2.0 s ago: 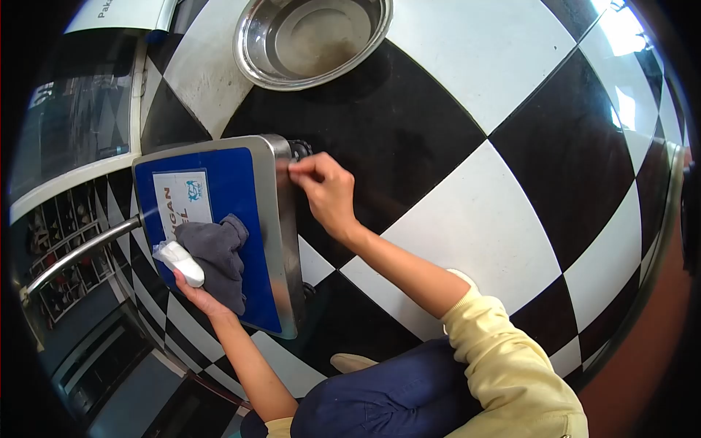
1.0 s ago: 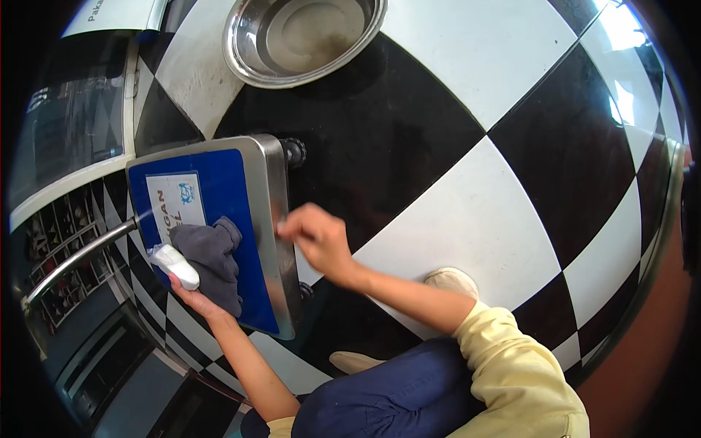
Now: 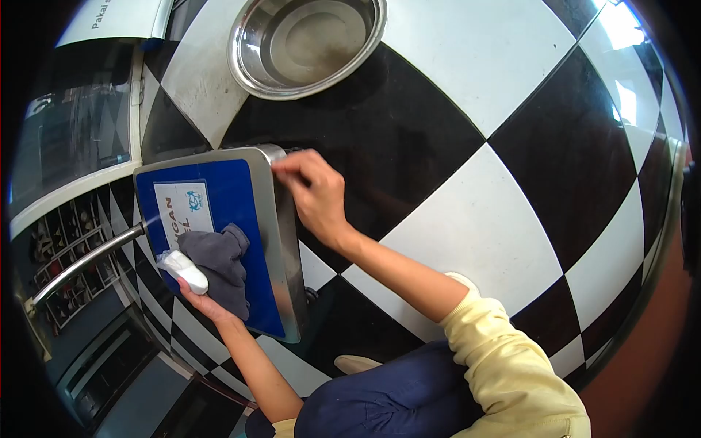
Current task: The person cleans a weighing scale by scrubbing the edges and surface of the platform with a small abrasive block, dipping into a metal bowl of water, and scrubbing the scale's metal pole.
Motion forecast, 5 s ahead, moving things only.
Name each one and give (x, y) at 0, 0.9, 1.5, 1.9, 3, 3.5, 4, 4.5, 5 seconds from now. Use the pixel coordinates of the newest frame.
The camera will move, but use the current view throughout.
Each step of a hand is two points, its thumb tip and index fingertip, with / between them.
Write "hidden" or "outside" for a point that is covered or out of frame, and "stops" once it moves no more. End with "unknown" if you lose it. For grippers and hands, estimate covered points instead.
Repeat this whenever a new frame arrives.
small abrasive sponge piece: (274, 165) (270, 158) (271, 161) (293, 264) (303, 322) (301, 294) (300, 255) (301, 275) (304, 326)
white sponge block in plastic wrap: (184, 272) (184, 270) (183, 270) (183, 271) (181, 225) (183, 233) stops
dark grey cloth: (221, 264) (222, 264) (221, 264) (220, 264) (221, 235) (222, 224) stops
right hand: (282, 173)/(279, 167) (277, 157)/(274, 153) (281, 164)/(278, 161) (299, 259)/(298, 256) (316, 326)/(307, 325) (306, 299)/(306, 296) (306, 262)/(304, 260) (307, 282)/(306, 280) (307, 326)/(305, 323)

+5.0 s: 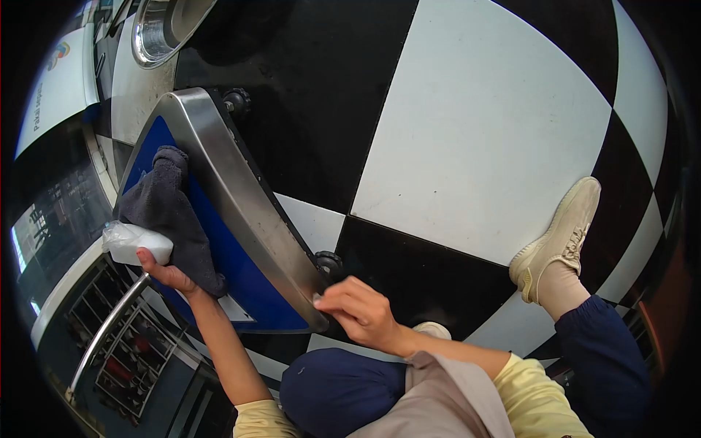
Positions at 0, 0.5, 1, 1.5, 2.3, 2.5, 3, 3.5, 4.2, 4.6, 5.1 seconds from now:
small abrasive sponge piece: (318, 299) (313, 284) (296, 249) (331, 299) (314, 292) (263, 233) (312, 287) (281, 227) (292, 264) (302, 268) (326, 296)
right hand: (325, 298)/(315, 294) (325, 289)/(319, 285) (310, 261)/(304, 254) (335, 306)/(330, 301) (322, 297)/(316, 292) (282, 242)/(271, 234) (317, 288)/(310, 285) (295, 236)/(288, 232) (299, 266)/(291, 263) (311, 274)/(304, 270) (335, 303)/(330, 300)

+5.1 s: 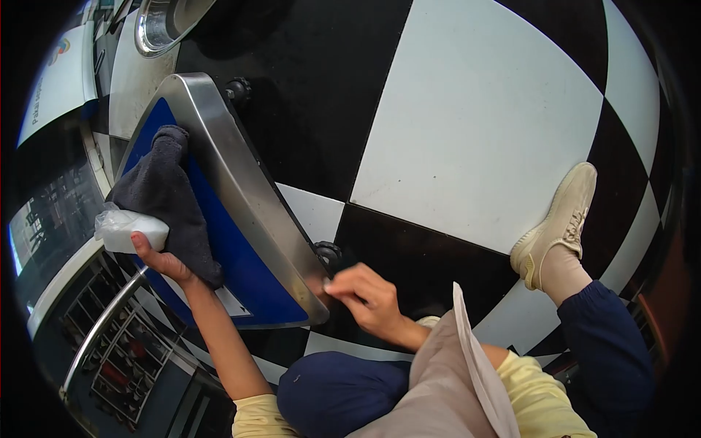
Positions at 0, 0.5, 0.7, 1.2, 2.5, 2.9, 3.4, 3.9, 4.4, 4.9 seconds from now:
small abrasive sponge piece: (326, 284) (305, 262) (324, 292) (329, 276) hidden hidden hidden hidden hidden hidden
white sponge block in plastic wrap: (133, 230) (133, 230) (132, 230) (132, 229) (221, 373) (326, 401) (330, 387) stops
dark grey cloth: (166, 198) (168, 197) (167, 197) (167, 196) (226, 359) (326, 385) (326, 378) (322, 375) (324, 379) (322, 382)
left hand: (134, 235)/(139, 210) (132, 237)/(138, 213) (133, 234)/(137, 211) (130, 236)/(138, 210) (230, 385)/(224, 364) (329, 411)/(324, 391) (333, 398)/(330, 378) stops
right hand: (336, 292)/(331, 287) (322, 277)/(315, 272) (334, 298)/(330, 295) (337, 283)/(332, 279) (341, 327)/(335, 328) (293, 325)/(293, 324) (317, 307)/(314, 305) (334, 304)/(331, 303) (289, 316)/(286, 312) (252, 337)/(253, 334)

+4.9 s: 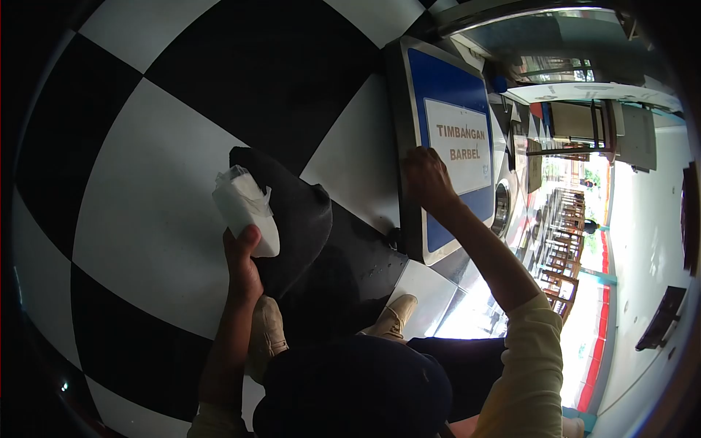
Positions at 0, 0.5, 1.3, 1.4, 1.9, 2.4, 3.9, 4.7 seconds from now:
white sponge block in plastic wrap: (246, 211) (246, 214) (243, 218) (244, 217) (266, 207) (272, 203) (303, 193) (302, 194)
dark grey cloth: (294, 217) (291, 218) (289, 219) (283, 219) (305, 220) (311, 214) (280, 179) (278, 179)
left hand: (249, 226)/(248, 203) (248, 228)/(248, 206) (246, 233)/(245, 213) (240, 232)/(241, 213) (269, 218)/(274, 207) (277, 213)/(282, 205) (316, 207)/(286, 190) (314, 210)/(285, 191)
right hand: (409, 172)/(407, 170) (411, 200)/(409, 194) (403, 184)/(402, 182) (402, 217)/(401, 215) (399, 193)/(399, 189) (404, 153)/(403, 150) (396, 187)/(395, 183) (396, 186)/(397, 180)

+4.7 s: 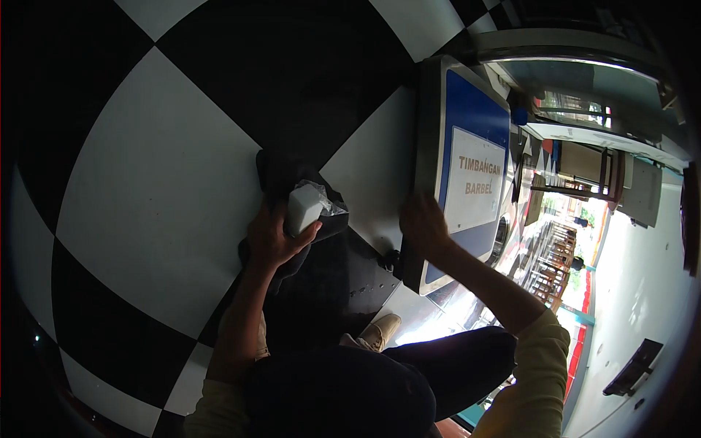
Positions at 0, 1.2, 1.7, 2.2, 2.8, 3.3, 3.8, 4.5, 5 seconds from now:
right hand: (406, 213)/(408, 207) (435, 216)/(428, 211) (420, 189)/(420, 185) (415, 151)/(417, 149) (414, 159)/(416, 156) (427, 185)/(423, 181) (434, 181)/(429, 181) (436, 138)/(435, 140) (426, 166)/(426, 161)

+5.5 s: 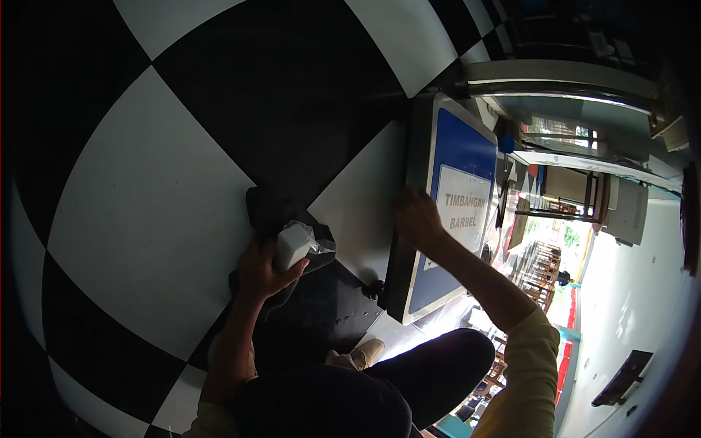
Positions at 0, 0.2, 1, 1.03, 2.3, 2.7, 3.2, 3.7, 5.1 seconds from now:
small abrasive sponge piece: hidden hidden hidden hidden hidden (495, 277) (481, 284) (464, 270) (474, 278)
white sponge block in plastic wrap: (294, 245) (294, 245) (293, 245) (293, 245) (294, 245) (284, 237) (255, 225) (261, 236) (264, 239)
dark grey cloth: (272, 219) (272, 219) (273, 218) (273, 218) (275, 218) (303, 249) (273, 249) (277, 258) (282, 260)
left hand: (305, 262)/(280, 240) (305, 263)/(280, 241) (305, 263)/(281, 236) (304, 262)/(281, 235) (305, 262)/(282, 238) (298, 258)/(276, 233) (268, 233)/(251, 216) (279, 246)/(251, 226) (281, 249)/(257, 226)
right hand: (399, 198)/(401, 195) (415, 142)/(415, 140) (431, 160)/(427, 154) (431, 167)/(426, 162) (420, 185)/(420, 185) (502, 279)/(498, 277) (481, 285)/(482, 282) (464, 272)/(466, 267) (479, 275)/(478, 273)

